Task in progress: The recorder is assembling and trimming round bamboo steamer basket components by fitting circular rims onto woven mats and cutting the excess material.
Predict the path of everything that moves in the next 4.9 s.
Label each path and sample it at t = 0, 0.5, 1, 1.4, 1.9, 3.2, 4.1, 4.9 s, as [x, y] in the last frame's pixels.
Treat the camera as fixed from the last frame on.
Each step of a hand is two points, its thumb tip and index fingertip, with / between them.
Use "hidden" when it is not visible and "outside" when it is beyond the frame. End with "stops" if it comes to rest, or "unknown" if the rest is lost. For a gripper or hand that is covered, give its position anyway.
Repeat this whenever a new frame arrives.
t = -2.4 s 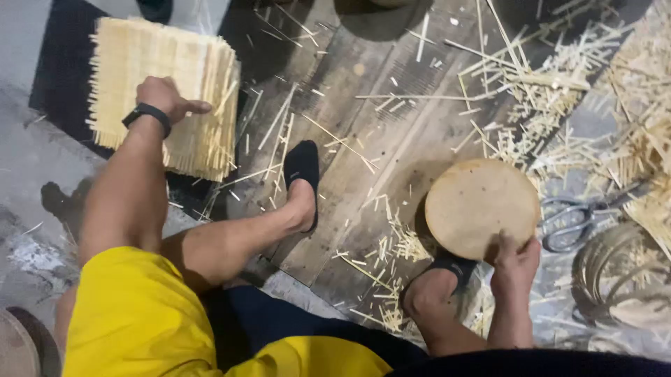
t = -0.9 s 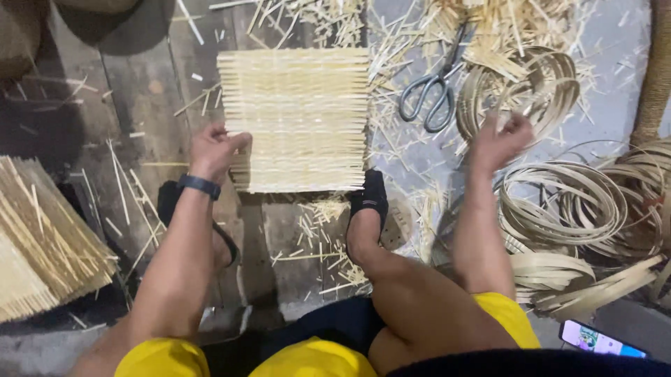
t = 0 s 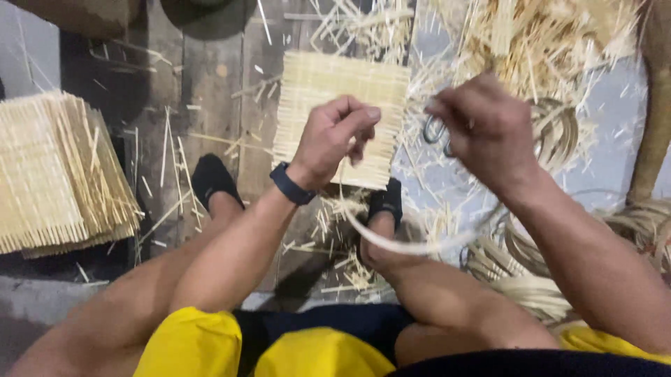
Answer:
thin bamboo rim hoop: [425, 178] [399, 196] [361, 113] [346, 115] [342, 122] [345, 133] [339, 140] hidden
large metal scissors: [440, 126] [440, 126] [440, 126] [440, 126] [440, 126] [440, 126] [440, 126] [458, 118]
left hand: [377, 107]/[381, 108] [334, 77]/[337, 134] [294, 64]/[300, 84] [282, 97]/[286, 96] [294, 118]/[288, 112] [339, 98]/[337, 81] [334, 83]/[326, 99] [320, 152]/[294, 122]
right hand: [431, 109]/[439, 105] [353, 133]/[369, 119] [445, 79]/[429, 109] [395, 116]/[398, 110] [389, 125]/[393, 118] [308, 198]/[323, 140] [359, 86]/[353, 97] [426, 137]/[457, 139]

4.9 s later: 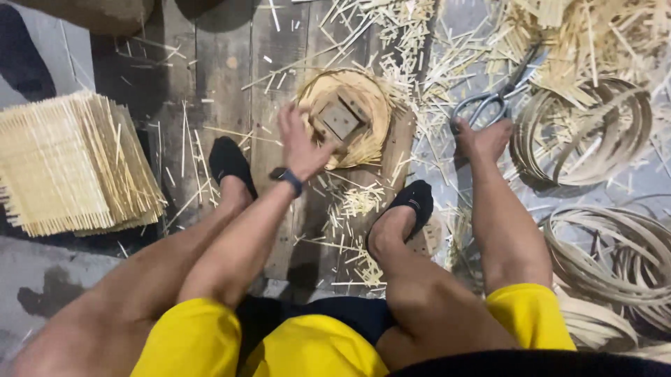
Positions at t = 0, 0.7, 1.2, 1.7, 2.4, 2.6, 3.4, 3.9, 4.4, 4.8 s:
round wooden mold with block handle: [344, 118] [353, 118] [353, 123] [359, 127] [358, 131] [366, 131] [367, 141] [358, 138] stops
woven bamboo mat: [344, 118] [350, 117] [352, 121] [356, 125] [355, 126] [362, 126] [367, 134] [358, 135] stops
large metal scissors: [499, 98] [468, 137] [432, 128] [429, 130] [428, 127] [418, 121] [420, 117] [426, 124] stops
left hand: [334, 139]/[306, 107] [363, 154]/[353, 102] [373, 144]/[330, 91] [373, 156]/[340, 93] [371, 170]/[371, 97] [379, 154]/[358, 98] [349, 181]/[391, 134] [375, 158]/[370, 121] [359, 174]/[378, 143] [384, 156]/[346, 104]
right hand: [460, 120]/[499, 122] [434, 156]/[441, 164] [412, 143]/[426, 161] [441, 145]/[458, 142] [444, 136]/[459, 133] [427, 136]/[452, 124] [429, 144]/[456, 118] [439, 137]/[457, 126] [434, 139]/[455, 131] [430, 141]/[455, 129]

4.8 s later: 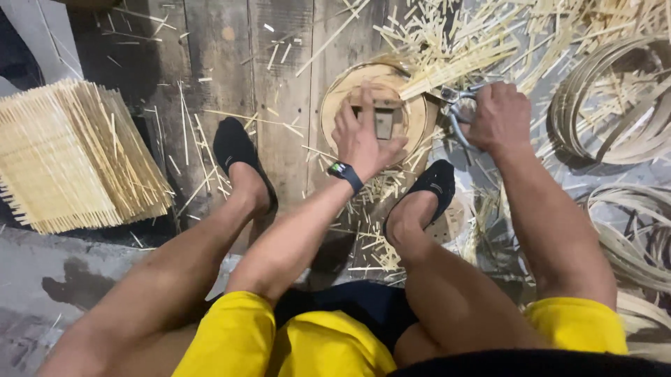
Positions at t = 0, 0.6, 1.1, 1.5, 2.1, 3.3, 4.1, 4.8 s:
round wooden mold with block handle: [375, 115] [375, 118] [371, 121] [381, 127] [388, 123] [401, 110] [498, 117] [490, 125]
woven bamboo mat: [375, 113] [375, 118] [371, 121] [381, 125] [388, 122] [397, 100] [353, 95] outside
thin bamboo rim hoop: [375, 115] [375, 118] [371, 121] [381, 125] [388, 122] [397, 100] [351, 95] outside
large metal scissors: [451, 98] [450, 99] [469, 102] [534, 63] stops
left hand: [404, 138]/[361, 82] [377, 156]/[401, 91] [358, 156]/[401, 106] [390, 72]/[377, 58] [347, 104]/[338, 110] [368, 139]/[357, 109] [336, 79]/[315, 58] outside
right hand: [456, 116]/[486, 102] [463, 115]/[489, 109] [479, 112]/[493, 109] [451, 115]/[461, 108] [430, 139]/[437, 141] [418, 123]/[440, 109] [543, 127]/[517, 94] [529, 131]/[514, 99]

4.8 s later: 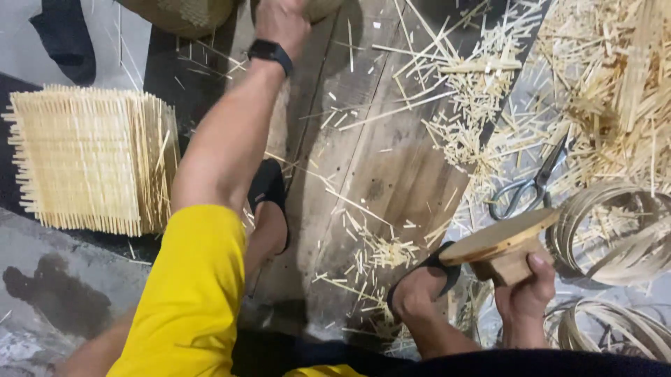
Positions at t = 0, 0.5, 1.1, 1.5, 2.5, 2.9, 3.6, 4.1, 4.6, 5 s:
round wooden mold with block handle: [503, 243] [499, 233] [404, 176] [403, 170] hidden hidden hidden hidden hidden hidden
woven bamboo mat: [79, 160] [79, 160] [79, 160] [96, 161] [404, 174] [388, 168] [409, 187] stops
thin bamboo rim hoop: hidden hidden hidden hidden hidden hidden [493, 272] [474, 316] [454, 193] [425, 174]
left hand: [295, 15]/[300, 8] [295, 15]/outside [323, 144]/[322, 132] [138, 158]/[102, 149] [358, 167]/[345, 151] [352, 172]/[345, 160] [458, 202]/[468, 196] [408, 161]/[416, 228] [363, 141]/[380, 157] [343, 127]/[358, 146]
right hand: [538, 259]/[524, 225] [534, 249]/[521, 220] [444, 205]/[436, 196] [428, 215]/[421, 218] [446, 197]/[454, 188] [599, 232]/[647, 249] [541, 250]/[551, 221] [431, 222]/[450, 243] [575, 200]/[533, 211] [519, 185]/[496, 183]

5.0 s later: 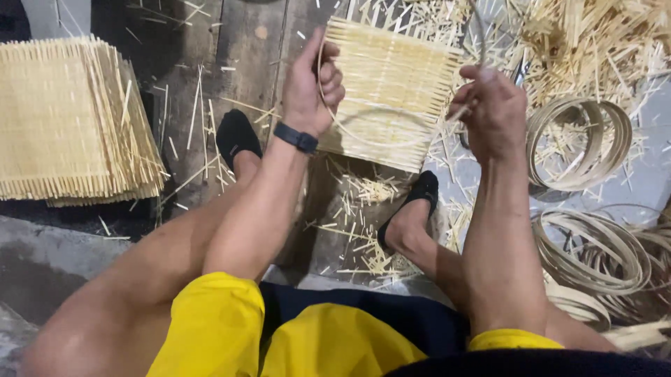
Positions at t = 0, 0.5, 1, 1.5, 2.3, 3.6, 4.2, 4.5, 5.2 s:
woven bamboo mat: [388, 94] [388, 94] [388, 94] [388, 94] [401, 97] [393, 113] [400, 102] [383, 115] [398, 81]
thin bamboo rim hoop: [398, 73] [375, 98] [375, 104] [377, 109] [385, 113] [383, 123] [382, 119] [378, 122] [385, 85]
left hand: [315, 32]/[331, 53] [324, 91]/[318, 79] [324, 94]/[318, 89] [325, 104]/[318, 100] [387, 60]/[386, 52] [385, 67]/[383, 62] [382, 63]/[379, 61] [383, 63]/[379, 67] [371, 110]/[381, 94]
right hand: [484, 69]/[464, 75] [427, 105]/[435, 99] [426, 113]/[431, 110] [428, 115]/[430, 113] [339, 164]/[348, 123] [363, 176]/[360, 198] [348, 169]/[362, 118] [403, 76]/[402, 76] [533, 153]/[538, 155]

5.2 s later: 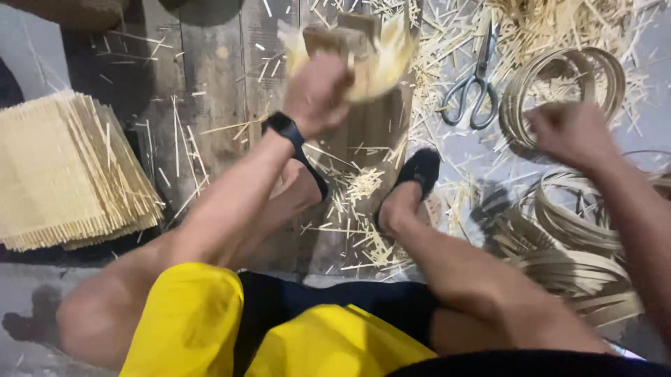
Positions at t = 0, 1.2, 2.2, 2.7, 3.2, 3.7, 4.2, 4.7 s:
round wooden mold with block handle: [344, 47] [357, 97] [371, 112] [373, 115] [370, 113] [361, 112] stops
large metal scissors: [477, 82] [408, 125] [438, 110] [435, 107] [434, 108] [436, 106] [425, 98] [425, 99]
woven bamboo mat: [351, 63] [353, 97] [369, 110] [368, 112] [371, 108] [363, 110] stops
thin bamboo rim hoop: [351, 68] hidden hidden hidden hidden [361, 111] stops
left hand: [342, 97]/[347, 79] [370, 122]/[341, 63] [364, 141]/[390, 86] [389, 135]/[353, 86] [366, 146]/[390, 85] [376, 140]/[361, 77] [364, 146]/[374, 85] [361, 142]/[380, 91]
right hand: [528, 118]/[536, 119] [402, 138]/[409, 155] [449, 121]/[463, 116] [437, 126]/[461, 109] [445, 123]/[464, 105] [462, 118]/[470, 111] [455, 113]/[464, 105] [447, 111]/[453, 103]

